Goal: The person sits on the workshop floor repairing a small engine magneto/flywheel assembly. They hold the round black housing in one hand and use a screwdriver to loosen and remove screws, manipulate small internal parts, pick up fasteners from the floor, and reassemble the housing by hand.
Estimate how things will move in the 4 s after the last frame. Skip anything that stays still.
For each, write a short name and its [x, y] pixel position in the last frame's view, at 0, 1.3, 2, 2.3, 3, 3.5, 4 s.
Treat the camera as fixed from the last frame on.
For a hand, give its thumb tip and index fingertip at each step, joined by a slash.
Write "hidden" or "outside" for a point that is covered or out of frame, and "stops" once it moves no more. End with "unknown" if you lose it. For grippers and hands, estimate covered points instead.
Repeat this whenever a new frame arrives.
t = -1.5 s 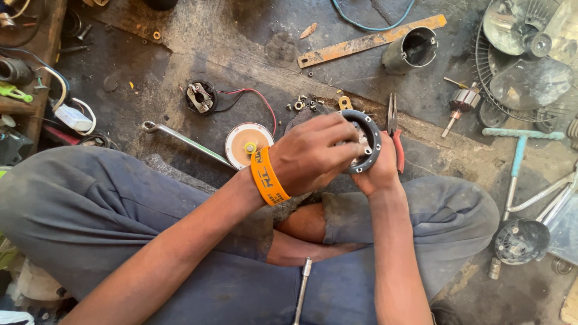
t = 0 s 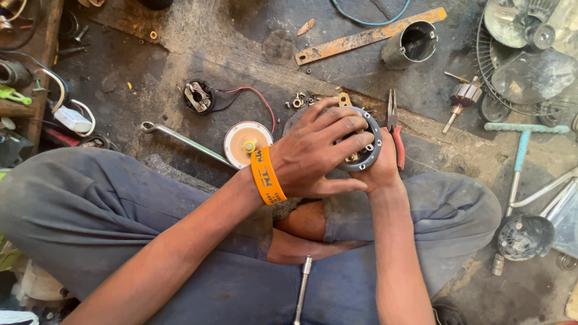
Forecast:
round black housing: [354, 139] [350, 162] [349, 162] [351, 159] [349, 158] [346, 158] [346, 148]
small metal contact piece: [363, 144] [359, 156] [358, 156] [361, 157] [362, 151] [357, 153] hidden
left hand: [361, 187]/[373, 135] [343, 162]/[356, 150] [341, 156]/[356, 147] [343, 158]/[350, 146] [349, 164]/[354, 151] [345, 156]/[355, 140] [333, 125]/[331, 109]
right hand: [371, 123]/[350, 118] [361, 132]/[346, 128] [359, 132]/[344, 128] [366, 131]/[346, 129] [362, 130]/[346, 127] [360, 132]/[344, 129] [367, 124]/[341, 121]

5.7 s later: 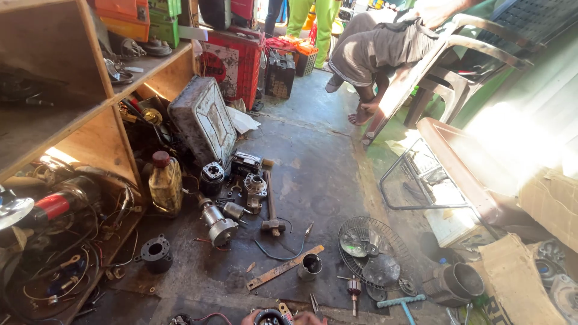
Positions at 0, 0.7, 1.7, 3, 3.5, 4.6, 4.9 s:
round black housing: [270, 319] outside outside outside stops
left hand: [287, 308]/[284, 292] outside/[282, 305] outside/[271, 307] outside/[277, 310] outside/[277, 312] outside/[275, 309] outside/[274, 308]
right hand: [318, 296]/[293, 301] outside outside/[284, 324] outside/[291, 320] outside/[288, 322] outside/[287, 324] outside/[286, 324]

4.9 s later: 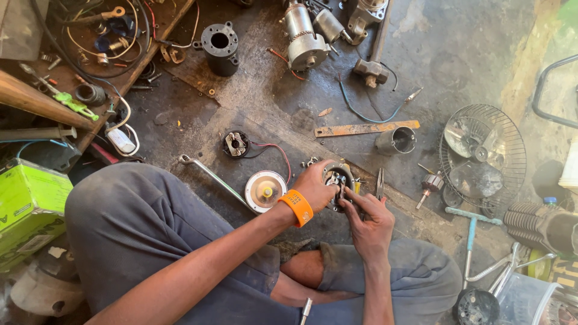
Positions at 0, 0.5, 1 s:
small metal contact piece: [342, 190] [341, 192] [375, 205]
left hand: [336, 185]/[338, 166] [337, 186]/[340, 170] [347, 193]/[351, 174]
right hand: [342, 203]/[347, 189] [342, 203]/[346, 190] [375, 206]/[372, 192]

